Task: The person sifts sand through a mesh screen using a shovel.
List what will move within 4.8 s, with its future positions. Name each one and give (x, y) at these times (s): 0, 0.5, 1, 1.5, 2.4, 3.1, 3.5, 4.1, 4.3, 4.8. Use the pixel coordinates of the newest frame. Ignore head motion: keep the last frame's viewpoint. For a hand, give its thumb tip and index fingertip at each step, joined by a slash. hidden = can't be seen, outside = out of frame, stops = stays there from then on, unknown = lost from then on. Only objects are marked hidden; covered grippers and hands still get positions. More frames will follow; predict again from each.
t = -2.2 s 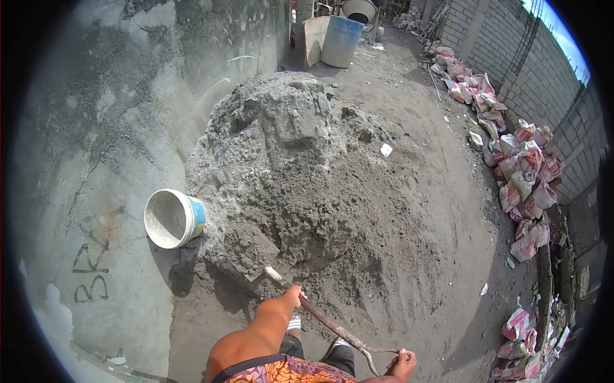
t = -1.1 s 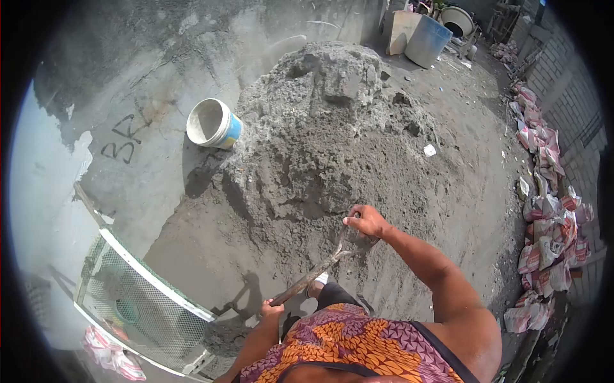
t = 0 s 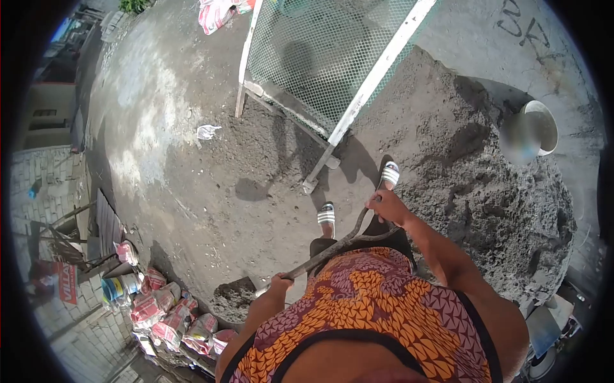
metal shovel with D-handle: (299, 271) (375, 170) (381, 67) (387, 76) (409, 57) (405, 38) (428, 24) (423, 45) (446, 47) (480, 89)
left hand: (280, 273)/(278, 275) (341, 160)/(343, 163) (357, 44)/(356, 50) (360, 70)/(361, 72) (380, 52)/(382, 54) (384, 24)/(383, 28) (435, 15)/(427, 17) (424, 30)/(417, 33) (446, 18)/(439, 22) (504, 77)/(499, 77)
right hand: (368, 203)/(372, 204) (475, 181)/(473, 185) (499, 131)/(497, 134) (497, 96)/(495, 97) (508, 80)/(507, 81) (509, 79)/(508, 79) (535, 104)/(531, 104) (532, 131)/(526, 130) (541, 156)/(536, 154) (441, 235)/(436, 234)

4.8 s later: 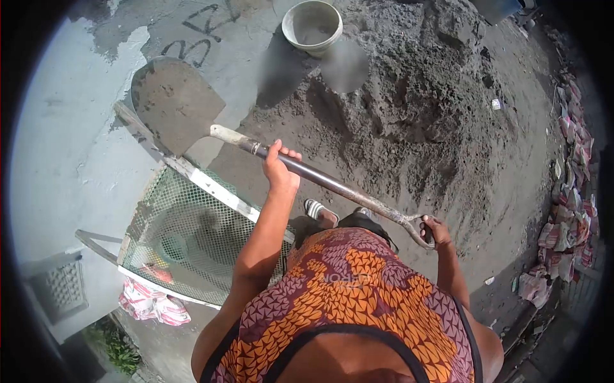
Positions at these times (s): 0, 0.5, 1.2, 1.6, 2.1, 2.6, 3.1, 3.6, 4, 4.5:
metal shovel with D-handle: (293, 166) (387, 180) (401, 201) (421, 126) (393, 159) (400, 184) (365, 263) (369, 313) (361, 279) (264, 226)
left hand: (278, 140)/(278, 146) (394, 158)/(389, 165) (405, 203)/(401, 204) (422, 122)/(421, 121) (390, 146)/(388, 146) (374, 171)/(375, 176) (345, 267)/(349, 270) (371, 323)/(373, 325) (361, 292)/(363, 295) (251, 228)/(255, 231)
right hand: (426, 217)/(424, 221) (441, 288)/(437, 288) (407, 306)/(392, 306) (435, 209)/(425, 211) (447, 250)/(441, 255) (495, 180)/(493, 187) (407, 160)/(412, 162) (330, 250)/(339, 244) (330, 190)/(336, 189) (342, 107)/(347, 113)

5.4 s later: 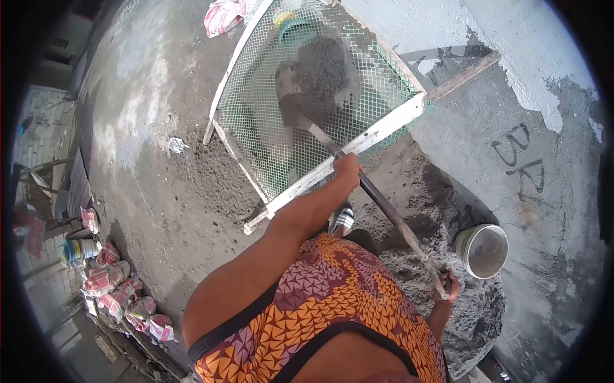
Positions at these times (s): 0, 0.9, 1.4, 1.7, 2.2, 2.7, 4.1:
metal shovel with D-handle: (360, 176) (378, 159) (408, 147) (360, 173) (420, 153) (372, 180) (389, 300)
left hand: (353, 156)/(351, 158) (379, 148)/(370, 149) (394, 125)/(384, 126) (345, 150)/(339, 156) (414, 132)/(403, 133) (358, 156)/(353, 158) (412, 307)/(403, 305)
right hand: (452, 271)/(450, 269) (470, 246)/(465, 244) (496, 236)/(490, 234) (465, 232)/(459, 234) (514, 231)/(509, 233) (455, 253)/(454, 252) (303, 347)/(304, 345)

